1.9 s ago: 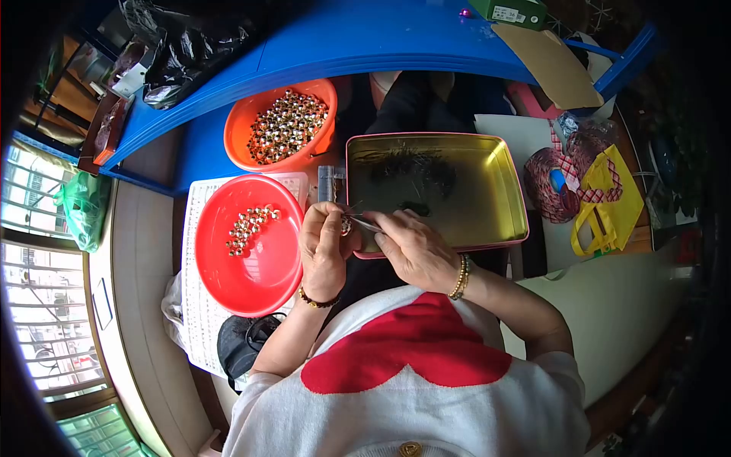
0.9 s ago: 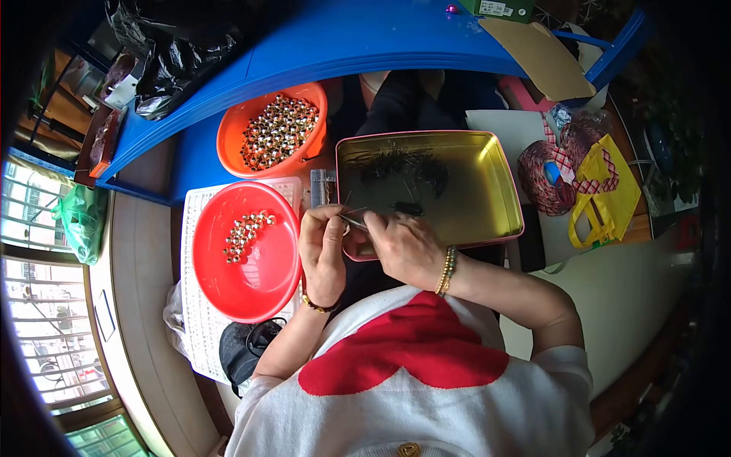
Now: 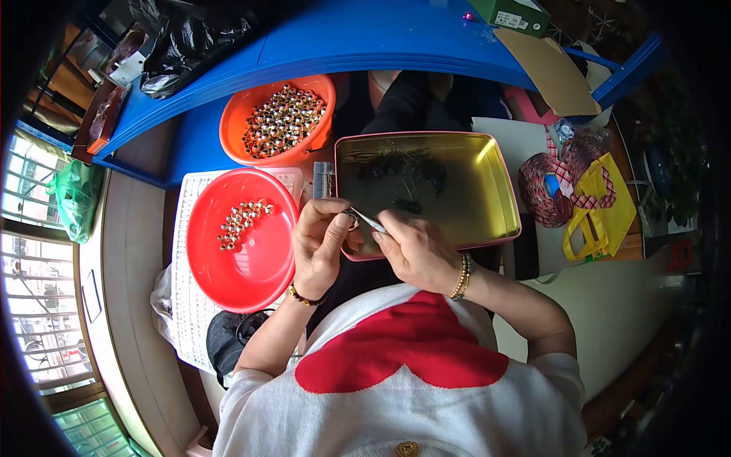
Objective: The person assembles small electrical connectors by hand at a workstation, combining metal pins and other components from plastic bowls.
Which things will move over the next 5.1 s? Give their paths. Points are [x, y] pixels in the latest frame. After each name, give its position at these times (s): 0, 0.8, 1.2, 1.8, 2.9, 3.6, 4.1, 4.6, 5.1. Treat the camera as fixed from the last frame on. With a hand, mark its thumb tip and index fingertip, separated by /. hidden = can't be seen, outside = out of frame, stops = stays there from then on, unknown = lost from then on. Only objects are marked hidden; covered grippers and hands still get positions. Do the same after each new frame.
small metal pliers: [372, 223] [373, 227] [375, 224] [371, 248] [363, 208] [367, 213] [369, 212] [386, 204] [391, 235]
shiny round metal connector: [351, 222] [359, 233] [358, 229] hidden [338, 205] [349, 216] [341, 214] [352, 225] [342, 214]
left hand: [344, 218]/[347, 208] [348, 223]/[355, 217] [342, 211]/[364, 212] [347, 245]/[349, 220] [350, 211]/[336, 192] [342, 210]/[349, 205] [353, 221]/[337, 204] [359, 234]/[348, 217] [318, 198]/[343, 218]
right hand: [379, 237]/[389, 234] [394, 236]/[391, 227] [400, 230]/[396, 221] [374, 263]/[383, 272] [380, 219]/[381, 214] [399, 222]/[391, 211] [401, 222]/[398, 214] [370, 218]/[372, 217] [400, 257]/[400, 233]

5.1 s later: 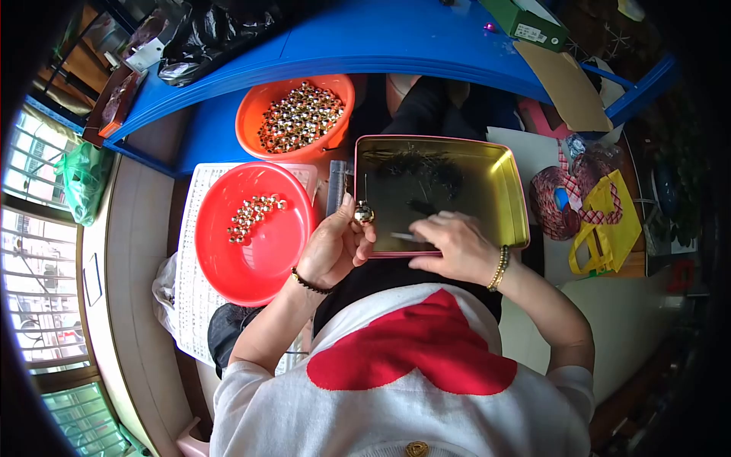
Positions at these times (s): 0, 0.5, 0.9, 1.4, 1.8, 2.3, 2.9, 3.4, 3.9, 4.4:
small metal pliers: [409, 238] [381, 259] [406, 202] [400, 197] [417, 164] [422, 161] [420, 186] [440, 196] [434, 189] [430, 196]
shiny round metal connector: [363, 214] [323, 170] hidden hidden hidden hidden hidden hidden hidden hidden
shiny round metal connector: hidden hidden hidden hidden hidden [329, 202] hidden hidden [416, 207] [411, 204]
left hand: [340, 196]/[365, 217] [309, 154]/[323, 165] [284, 138]/[284, 144] [245, 240]/[234, 235] [245, 239]/[240, 237] [319, 192]/[331, 187] [400, 198]/[404, 201] [414, 206]/[414, 204] [412, 190]/[418, 193] [400, 194]/[410, 192]
right hand: [417, 259]/[418, 236] [392, 269]/[394, 260] [429, 197]/[421, 198] [414, 197]/[417, 194] [413, 175]/[414, 172] [412, 174]/[414, 177] [418, 202]/[419, 201] [437, 216]/[447, 202] [429, 205]/[437, 194] [423, 210]/[430, 203]

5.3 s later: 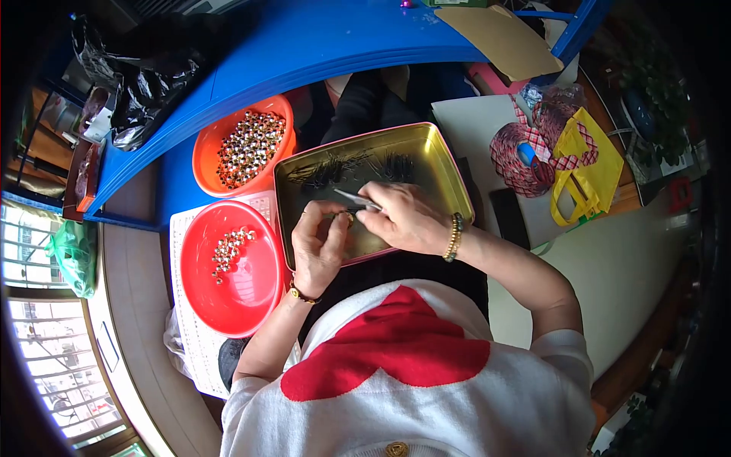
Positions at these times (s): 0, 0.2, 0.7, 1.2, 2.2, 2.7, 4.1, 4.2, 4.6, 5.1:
small metal pliers: [361, 200] [373, 197] [348, 217] [357, 224] [351, 220] [351, 233] [349, 215] [367, 187] [389, 203] [373, 216]
shiny round metal connector: [347, 218] [326, 220] [335, 225] [343, 232] [320, 213] [321, 226] [338, 234] [327, 225] hidden hidden
left hand: [346, 217]/[346, 213] [311, 208]/[318, 207] [317, 213]/[324, 212] [331, 226]/[333, 221] [293, 192]/[338, 213] [329, 230]/[332, 223] [328, 216]/[353, 230] [313, 202]/[343, 222] [210, 134]/[240, 144] [240, 249]/[230, 241]
right hand: [366, 212]/[374, 205] [383, 204]/[390, 200] [360, 223]/[357, 214] [369, 234]/[366, 215] [364, 229]/[369, 219] [365, 243]/[365, 234] [355, 222]/[359, 217] [373, 198]/[377, 194] [409, 212]/[411, 205] [392, 221]/[385, 215]

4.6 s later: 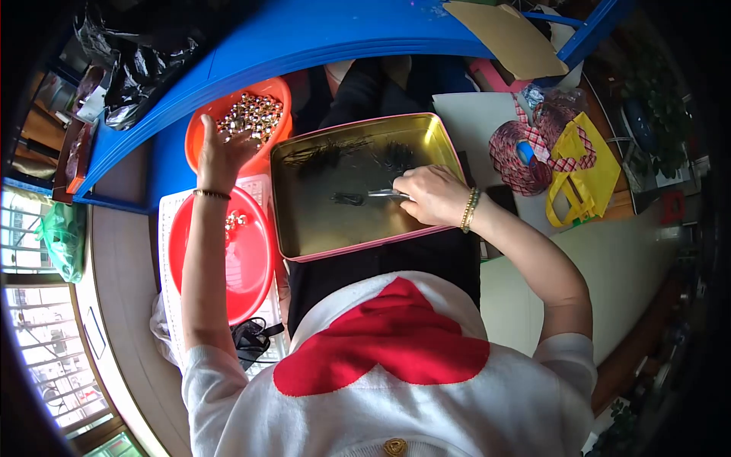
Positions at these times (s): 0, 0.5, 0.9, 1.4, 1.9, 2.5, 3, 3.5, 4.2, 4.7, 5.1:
small metal pliers: [388, 193] [371, 205] [370, 213] [393, 172] [347, 179] [347, 192] [347, 203] [353, 204] [349, 205] stops
shiny round metal connector: hidden hidden hidden [220, 214] [324, 199] [339, 211] [338, 222] [342, 218] [322, 213] [325, 213] [331, 214]
left hand: [207, 113]/[237, 125] [230, 234]/[220, 226] [247, 224]/[234, 217] [210, 212]/[216, 200] [313, 198]/[329, 184] [334, 210]/[331, 196] [330, 210]/[335, 208] [346, 220]/[351, 211] [307, 198]/[324, 198] [311, 203]/[328, 192] [313, 201]/[336, 189]
right hand: [409, 203]/[411, 196] [390, 212]/[383, 205] [395, 211]/[391, 205] [397, 188]/[402, 186] [350, 197]/[355, 190] unknown

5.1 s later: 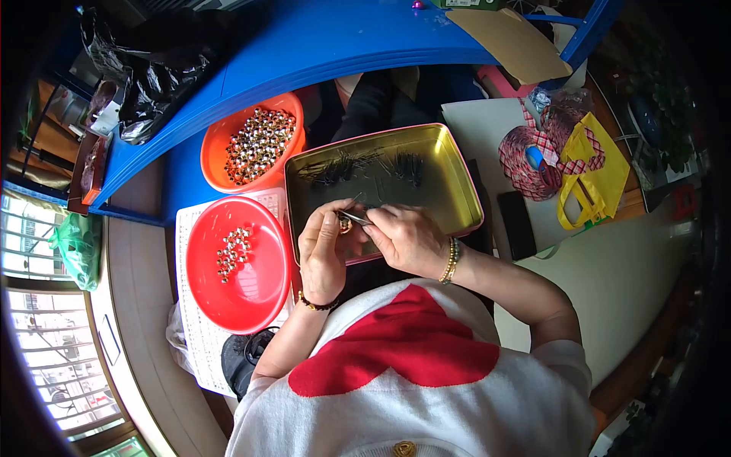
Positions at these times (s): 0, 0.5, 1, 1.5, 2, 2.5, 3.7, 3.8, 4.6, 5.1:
small metal pliers: [359, 219] [365, 222] [368, 234] [371, 221] [368, 213] [376, 216] [362, 196] [358, 195] [409, 180] [384, 182]
shiny round metal connector: [344, 225] [350, 228] [340, 228] [339, 230] [350, 222] [356, 221] [342, 224] [344, 226] [333, 211] hidden
left hand: [327, 214]/[349, 201] [334, 217]/[351, 212] [348, 234]/[339, 214] [316, 211]/[357, 228] [366, 233]/[344, 208] [366, 231]/[351, 206] [325, 216]/[349, 214] [334, 218]/[350, 216] [315, 189]/[345, 210] [219, 125]/[241, 129]
right hand: [368, 231]/[377, 228] [375, 231]/[383, 225] [381, 240]/[397, 250] [393, 228]/[400, 219] [385, 225]/[398, 223] [390, 225]/[403, 224] [356, 218]/[362, 218] [356, 214]/[364, 218] [410, 195]/[415, 193] [393, 193]/[400, 187]

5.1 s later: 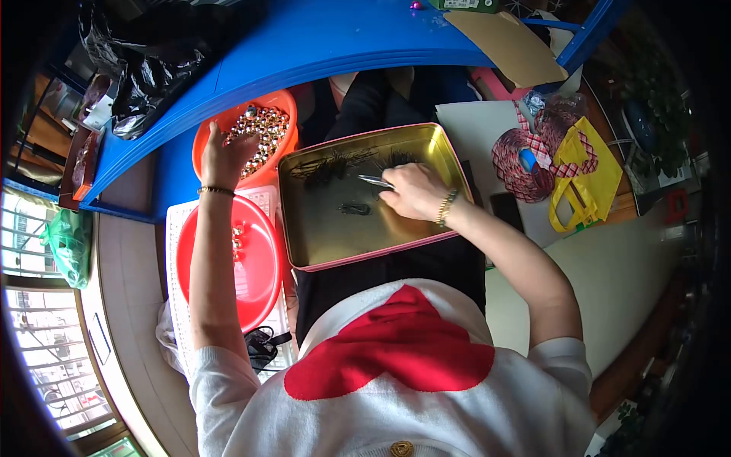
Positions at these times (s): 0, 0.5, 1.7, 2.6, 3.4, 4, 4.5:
small metal pliers: [378, 182] [377, 190] [356, 209] [352, 220] [349, 229] [362, 223] [352, 227]
left hand: [213, 121]/[234, 125] [226, 258]/[215, 257] [344, 233]/[344, 213] [343, 233]/[348, 224] [345, 234]/[345, 229] [311, 217]/[322, 218] [325, 224]/[331, 219]
right hand: [387, 194]/[394, 187] [397, 192]/[395, 188] [359, 222]/[366, 214] [363, 227]/[366, 219] [361, 231]/[366, 224] [378, 228]/[379, 219] [362, 236]/[366, 226]

